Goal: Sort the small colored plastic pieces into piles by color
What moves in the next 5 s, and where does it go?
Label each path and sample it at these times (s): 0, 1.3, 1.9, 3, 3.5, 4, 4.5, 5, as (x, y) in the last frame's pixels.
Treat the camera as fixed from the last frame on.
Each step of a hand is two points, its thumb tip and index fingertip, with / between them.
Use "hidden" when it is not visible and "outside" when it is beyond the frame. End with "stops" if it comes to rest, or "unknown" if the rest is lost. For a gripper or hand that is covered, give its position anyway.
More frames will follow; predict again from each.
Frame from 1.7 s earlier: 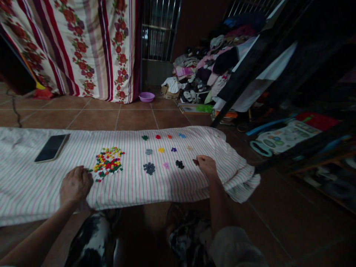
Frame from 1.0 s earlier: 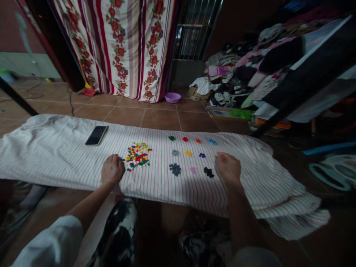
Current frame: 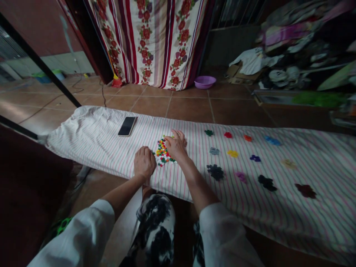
small brown plastic piece: hidden (170, 138) (207, 136) (309, 184) (311, 186) hidden hidden hidden
right hand: (168, 142)/(163, 139) (172, 139)/(168, 139) (210, 139)/(203, 136) (324, 193)/(303, 183) (326, 193)/(310, 185) unknown

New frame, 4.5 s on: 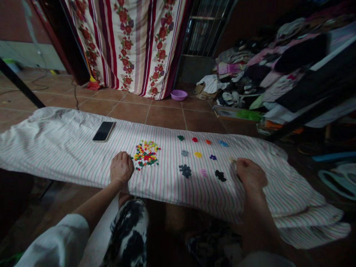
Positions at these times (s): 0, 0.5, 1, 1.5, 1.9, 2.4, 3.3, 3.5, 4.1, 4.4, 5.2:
small gray plastic piece: hidden hidden hidden (139, 145) (147, 147) (192, 147) (190, 153) (189, 156) (186, 160) (186, 159) hidden
right hand: (238, 162)/(237, 161) (156, 145)/(153, 144) (138, 147)/(136, 147) (142, 146)/(137, 145) (151, 150)/(147, 147) (192, 148)/(191, 146) (192, 160)/(187, 152) (193, 162)/(186, 155) (191, 165)/(183, 160) (191, 165)/(183, 160) (163, 153)/(158, 152)

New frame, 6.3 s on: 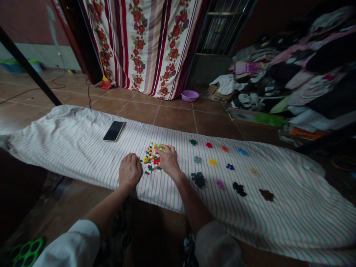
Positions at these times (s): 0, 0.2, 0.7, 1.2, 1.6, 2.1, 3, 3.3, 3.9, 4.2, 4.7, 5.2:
small dark blue plastic piece: hidden hidden hidden hidden (157, 149) (175, 155) (220, 165) (231, 167) stops
right hand: (161, 155)/(153, 152) (156, 156)/(149, 153) (151, 155)/(149, 155) (151, 154)/(148, 152) (159, 150)/(155, 149) (175, 157)/(172, 157) (221, 168)/(216, 164) (232, 170)/(229, 165) (240, 173)/(233, 168) (239, 172)/(231, 165) stops

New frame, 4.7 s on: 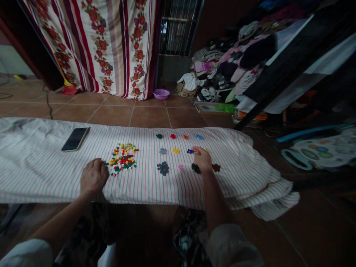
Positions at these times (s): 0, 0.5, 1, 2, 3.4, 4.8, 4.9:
small red plastic piece: hidden hidden hidden hidden (128, 154) (177, 137) (177, 137)
right hand: (197, 153)/(191, 148) (197, 152)/(192, 148) (186, 147)/(184, 144) (130, 158)/(127, 159) (131, 156)/(128, 156) (179, 139)/(175, 135) (179, 139)/(175, 135)

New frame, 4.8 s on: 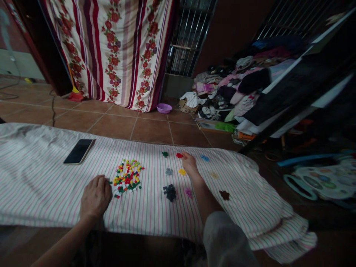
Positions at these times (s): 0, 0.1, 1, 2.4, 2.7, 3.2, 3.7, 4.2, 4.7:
small red plastic piece: hidden hidden hidden (138, 172) (139, 172) (152, 165) (180, 160) (183, 158) (182, 158)
right hand: (184, 159)/(180, 154) (184, 159)/(179, 154) (151, 177)/(146, 175) (139, 175)/(137, 173) (140, 174)/(138, 173) (152, 168)/(152, 166) (180, 163)/(179, 161) (184, 161)/(183, 160) (184, 160)/(181, 158)

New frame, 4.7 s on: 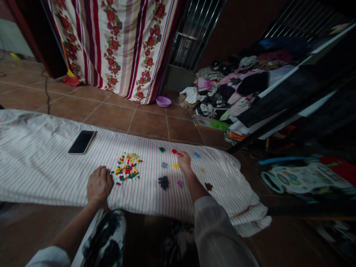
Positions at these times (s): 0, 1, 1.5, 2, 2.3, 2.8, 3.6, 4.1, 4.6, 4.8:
small red plastic piece: (141, 161) (141, 161) (141, 161) (141, 161) (141, 161) (142, 160) (152, 156) (175, 151) stops
right hand: (179, 155)/(176, 153) (179, 157)/(175, 154) (178, 158)/(173, 155) (176, 158)/(171, 155) (158, 157)/(154, 155) (144, 163)/(141, 162) (153, 157)/(150, 156) (177, 152)/(175, 151) stops

